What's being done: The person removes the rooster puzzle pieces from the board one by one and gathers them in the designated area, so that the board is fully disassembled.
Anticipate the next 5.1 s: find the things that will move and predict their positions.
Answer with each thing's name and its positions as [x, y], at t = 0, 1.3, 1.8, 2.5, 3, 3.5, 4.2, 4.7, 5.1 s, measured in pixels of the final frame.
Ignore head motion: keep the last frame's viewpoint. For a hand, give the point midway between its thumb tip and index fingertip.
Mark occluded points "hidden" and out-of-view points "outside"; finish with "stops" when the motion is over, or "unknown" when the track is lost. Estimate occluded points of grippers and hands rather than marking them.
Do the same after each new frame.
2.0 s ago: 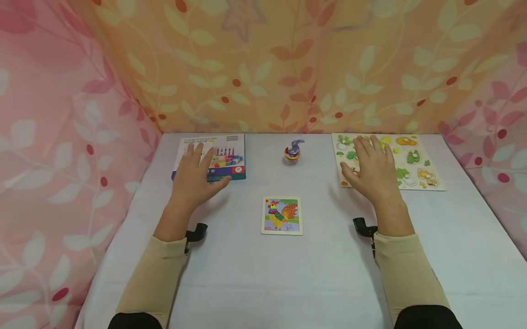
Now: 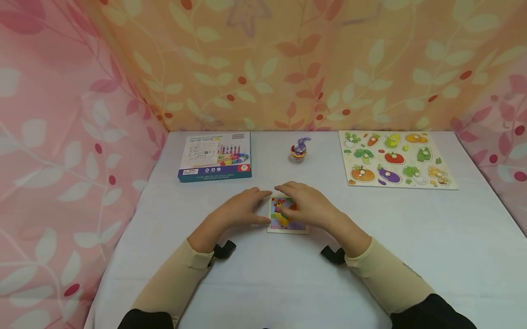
rooster head puzzle piece with red sun: [278, 203] [278, 203] [278, 203] [278, 203] [278, 202] [278, 202] [279, 201] [280, 196] [290, 187]
right hand: [276, 201] [275, 205] [275, 205] [276, 205] [278, 205] [277, 203] [279, 203] [281, 197] [293, 188]

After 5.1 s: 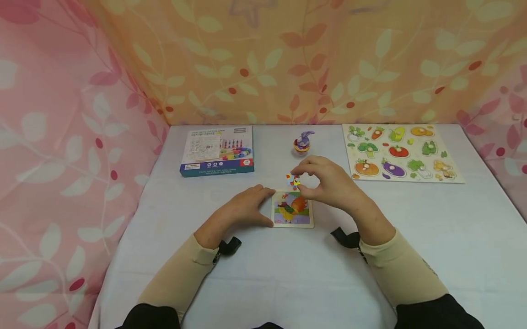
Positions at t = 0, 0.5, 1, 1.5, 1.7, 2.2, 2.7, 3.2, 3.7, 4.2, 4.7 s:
rooster head puzzle piece with red sun: [294, 182] [320, 174] [332, 180] [329, 193] stops
right hand: [297, 182] [323, 176] [335, 181] [333, 193] [332, 195] [332, 194] [334, 173] [300, 180] [286, 199] stops

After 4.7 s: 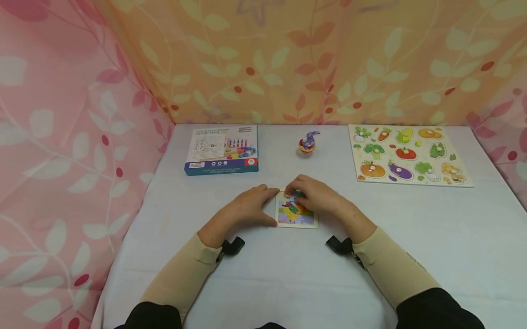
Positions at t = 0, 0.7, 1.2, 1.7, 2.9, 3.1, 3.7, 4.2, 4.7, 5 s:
blue sky puzzle piece: [295, 196] [296, 197] [301, 189] [327, 178] [356, 189] [352, 193] [349, 196] [351, 198] [351, 198] hidden
right hand: [289, 198] [293, 201] [300, 193] [327, 182] [357, 192] [353, 196] [350, 197] [351, 183] [334, 182] [318, 188]

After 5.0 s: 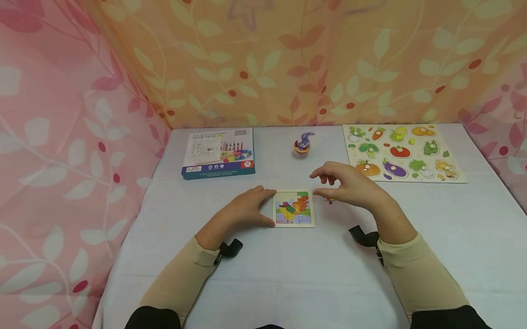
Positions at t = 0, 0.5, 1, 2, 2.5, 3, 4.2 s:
green and orange tail puzzle piece: [303, 197] [303, 197] [303, 197] [301, 196] [300, 197] [303, 190] [350, 180]
right hand: [313, 188] [299, 200] [299, 203] [301, 198] [301, 198] [303, 193] [352, 182]

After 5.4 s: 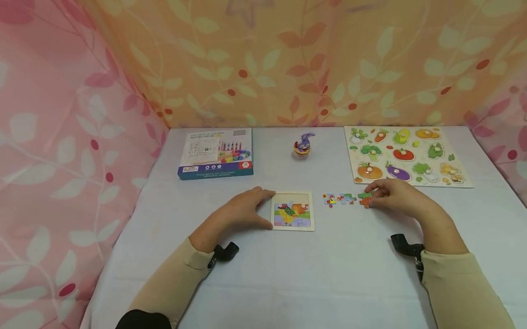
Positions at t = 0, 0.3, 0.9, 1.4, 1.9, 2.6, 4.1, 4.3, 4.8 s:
rooster breast puzzle piece with green edge: [282, 211] [282, 211] [282, 211] [282, 211] [282, 211] [282, 211] [280, 207] [283, 200] [303, 188]
right hand: [367, 199] [367, 201] [364, 180] [342, 177] [294, 195] [283, 212] [283, 203] [286, 199] [309, 186]

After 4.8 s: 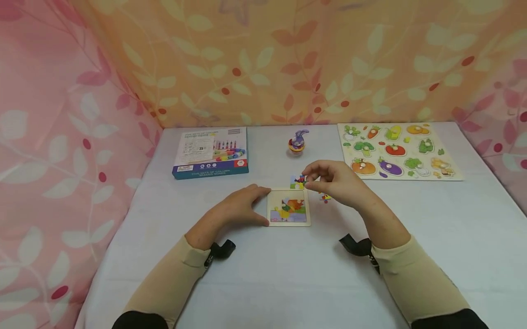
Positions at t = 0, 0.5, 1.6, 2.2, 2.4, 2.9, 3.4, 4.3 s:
rooster breast puzzle piece with green edge: [298, 183] [312, 182] [326, 213] stops
right hand: [304, 181] [318, 181] [332, 211] [333, 211] [332, 202] [315, 190] [284, 207] [287, 205]

